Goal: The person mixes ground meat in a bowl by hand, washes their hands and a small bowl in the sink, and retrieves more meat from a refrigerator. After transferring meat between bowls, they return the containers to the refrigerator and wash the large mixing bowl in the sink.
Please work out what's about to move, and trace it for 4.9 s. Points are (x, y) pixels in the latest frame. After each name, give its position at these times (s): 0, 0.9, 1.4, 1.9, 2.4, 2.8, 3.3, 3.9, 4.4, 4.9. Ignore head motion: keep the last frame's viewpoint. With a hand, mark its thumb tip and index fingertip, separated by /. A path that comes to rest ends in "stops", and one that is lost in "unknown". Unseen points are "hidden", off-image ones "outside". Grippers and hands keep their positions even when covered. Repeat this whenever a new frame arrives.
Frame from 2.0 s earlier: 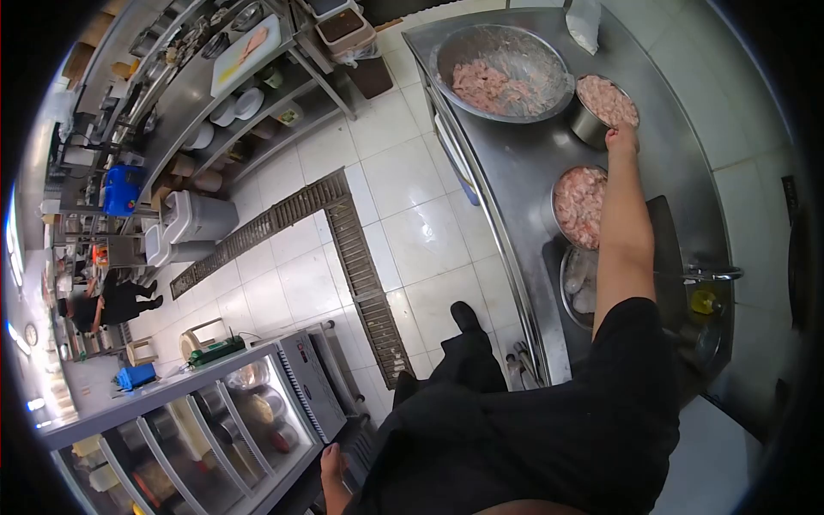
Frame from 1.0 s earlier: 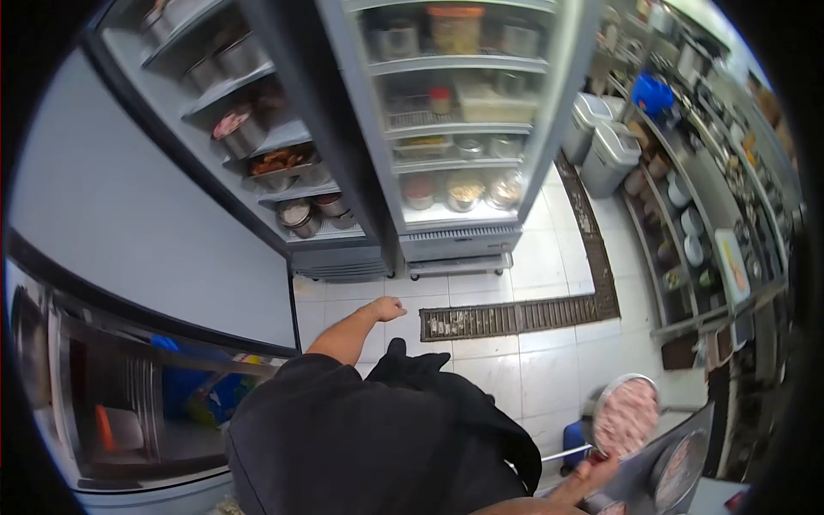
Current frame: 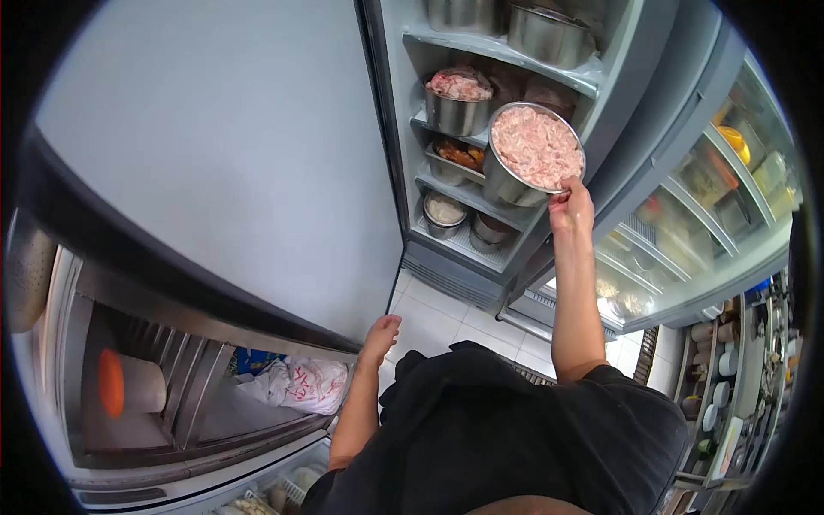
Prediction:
steel pot of pale minced meat: (532, 156) (530, 90) (525, 79) (526, 80) (517, 71) (525, 80) (514, 79) (530, 99) (530, 104) (531, 106)
left hand: (399, 318)/(397, 319) (402, 285)/(402, 289) (420, 275)/(419, 277) (519, 106)/(525, 108) (520, 84)/(516, 85) (512, 79)/(521, 80) (521, 87)/(520, 86) (491, 75)/(491, 73) (493, 62)/(491, 61) (506, 60)/(503, 59)
right hand: (565, 178)/(568, 178) (555, 88)/(555, 86) (549, 61)/(548, 57) (540, 65)/(545, 59) (542, 73)/(548, 61) (545, 72)/(549, 70) (545, 67)/(532, 65) (567, 92)/(555, 99) (567, 100)/(554, 106) (567, 101)/(555, 106)

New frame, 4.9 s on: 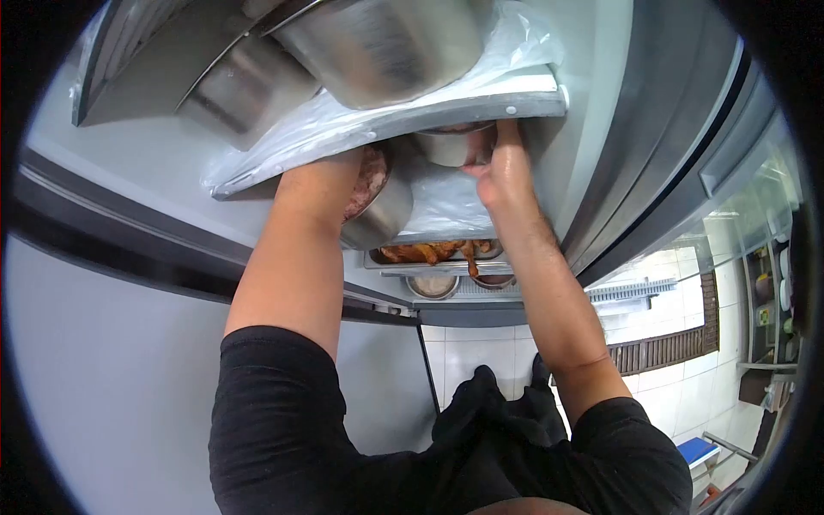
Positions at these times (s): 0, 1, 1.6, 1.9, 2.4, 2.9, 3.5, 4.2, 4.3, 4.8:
steel pot of pale minced meat: (453, 143) hidden (401, 117) (398, 115) hidden hidden hidden (399, 101) stops
steel pot of pink meat pieces: hidden hidden hidden hidden hidden hidden hidden (708, 511) (712, 493) (580, 424)
left hand: (379, 76)/(377, 74) (331, 110)/(328, 108) (322, 135)/(318, 132) (324, 136)/(319, 133) (321, 193)/(308, 184) (532, 399)/(520, 394) (556, 390)/(545, 393) (514, 434)/(500, 429) (513, 432)/(500, 426) (473, 445)/(471, 447)
right hand: (506, 104)/(490, 110) (409, 87)/(416, 83) (436, 83)/(445, 78) (437, 85)/(449, 79) (530, 387)/(527, 374) (677, 494)/(674, 494) unknown

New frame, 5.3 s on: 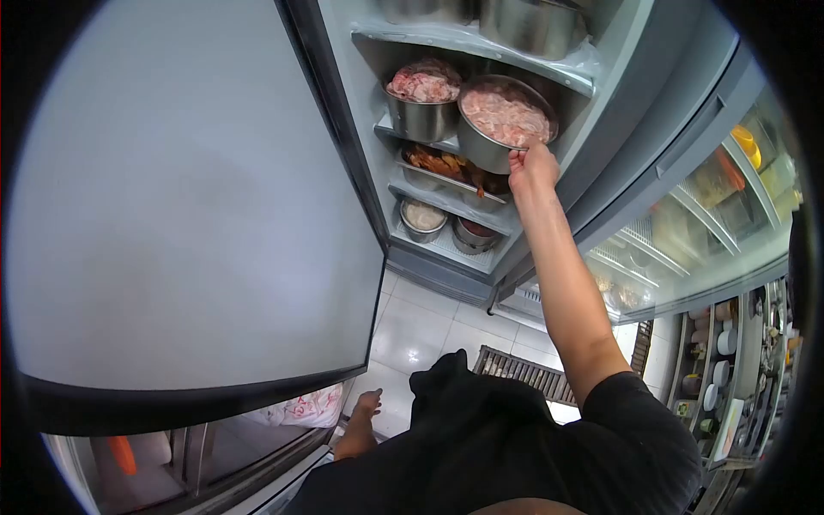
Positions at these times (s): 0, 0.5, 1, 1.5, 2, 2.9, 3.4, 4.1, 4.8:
steel pot of pink meat pieces: (505, 124) (526, 117) hidden hidden hidden hidden hidden hidden hidden
left hand: (382, 389)/(381, 395) (395, 373)/(389, 382) (484, 340)/(477, 342) (586, 347)/(580, 348) (616, 356)/(609, 355) (668, 328)/(660, 328) (672, 263)/(666, 264) (672, 205)/(669, 207) (687, 153)/(682, 154)
right hand: (527, 137)/(527, 136) (513, 174)/(519, 167) (594, 463)/(589, 464) (641, 462)/(637, 461) (586, 494)/(583, 496) (719, 391)/(717, 390) (719, 326)/(717, 327) (742, 193)/(745, 198) (740, 192)/(739, 194)

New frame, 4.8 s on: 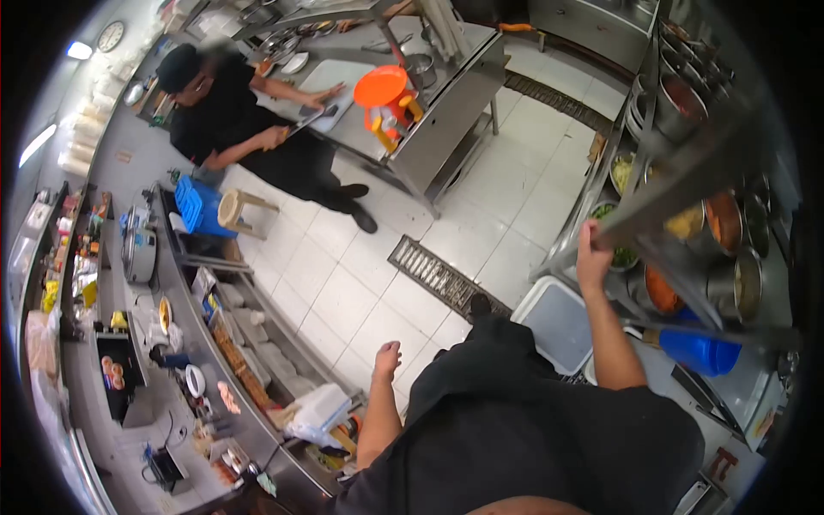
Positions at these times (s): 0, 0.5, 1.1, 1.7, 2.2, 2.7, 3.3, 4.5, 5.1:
small steel pot: hidden hidden hidden hidden (598, 12) (590, 447) (489, 498) outside outside
left hand: (399, 340)/(399, 341) (479, 149)/(480, 155) unknown
right hand: (583, 228)/(583, 225) (580, 236)/(600, 224) (556, 330)/(565, 339) (421, 317)/(417, 320) (422, 364)/(418, 362) (532, 507)/(560, 486) (475, 505)/(477, 510) outside outside

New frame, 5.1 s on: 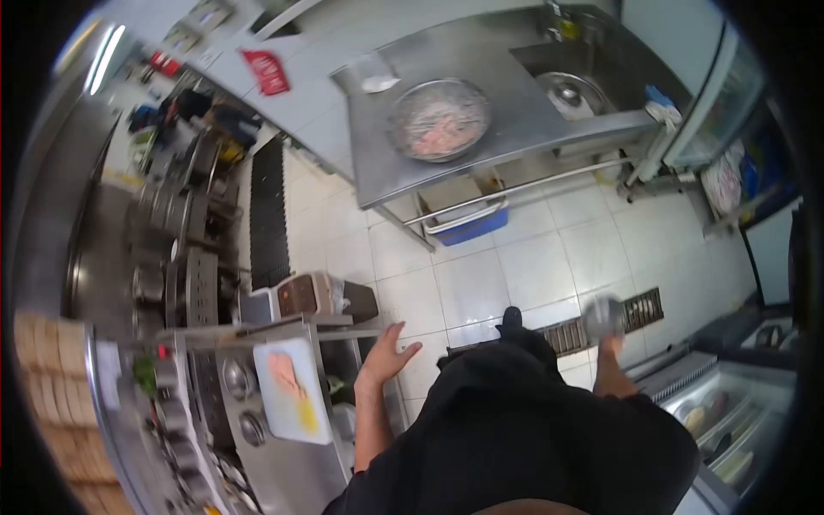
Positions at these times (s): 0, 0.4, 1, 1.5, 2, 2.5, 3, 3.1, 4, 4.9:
large steel mixing bowl: (440, 120) (440, 120) (439, 122) (436, 55) (477, 48) (499, 34) (507, 32) (509, 33) (515, 43) (491, 37)
small steel pot: (603, 318) (546, 135) (516, 107) stops
clump of ground meat: (440, 134) (440, 134) (440, 134) (430, 92) (479, 75) (488, 72) (494, 75) (495, 74) (509, 102) (513, 111)
left hand: (419, 347)/(400, 323) (397, 223)/(384, 226) (403, 137)/(396, 136) (397, 70)/(392, 62) (432, 50)/(433, 44) (455, 32)/(451, 34) (463, 25)/(458, 27) (464, 25)/(458, 27) (480, 38)/(473, 39) (454, 41)/(449, 44)
right hand: (609, 330)/(612, 328) (562, 145)/(567, 142) (538, 96)/(547, 96) (430, 27)/(437, 31) (457, 79)/(452, 76) (474, 53)/(471, 48) (499, 48)/(497, 44) (505, 46)/(504, 43) (509, 94)/(502, 83) (522, 104)/(520, 98)

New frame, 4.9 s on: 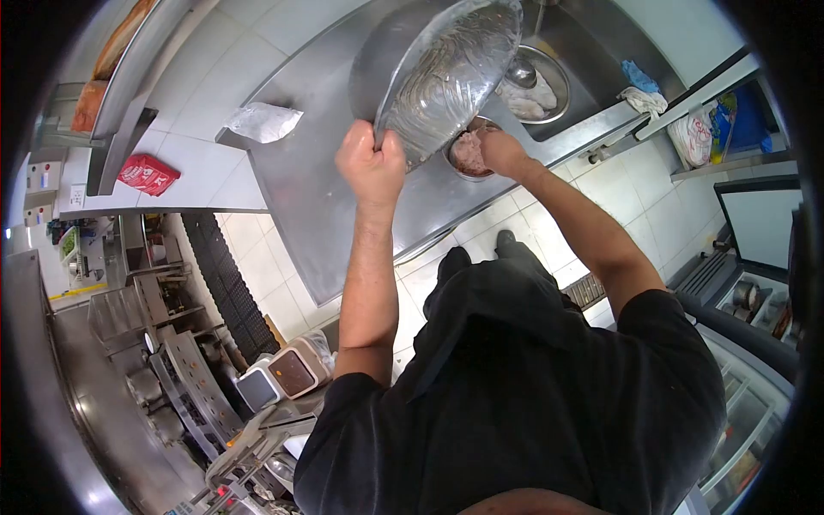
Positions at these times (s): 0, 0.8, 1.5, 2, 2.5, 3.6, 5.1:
large steel mixing bowl: (438, 77) (333, 163) (331, 194) stops
left hand: (385, 132)/(378, 146) (315, 223)/(300, 216) (337, 240)/(339, 239) (486, 334)/(491, 341) (497, 320)/(496, 327) (504, 373)/(505, 375) (318, 498)/(316, 499)
right hand: (486, 152)/(480, 138) (483, 136)/(482, 130) (578, 10)/(564, 9) (541, 56)/(539, 57) (518, 32)/(515, 29) (538, 66)/(534, 57) (309, 493)/(308, 489)

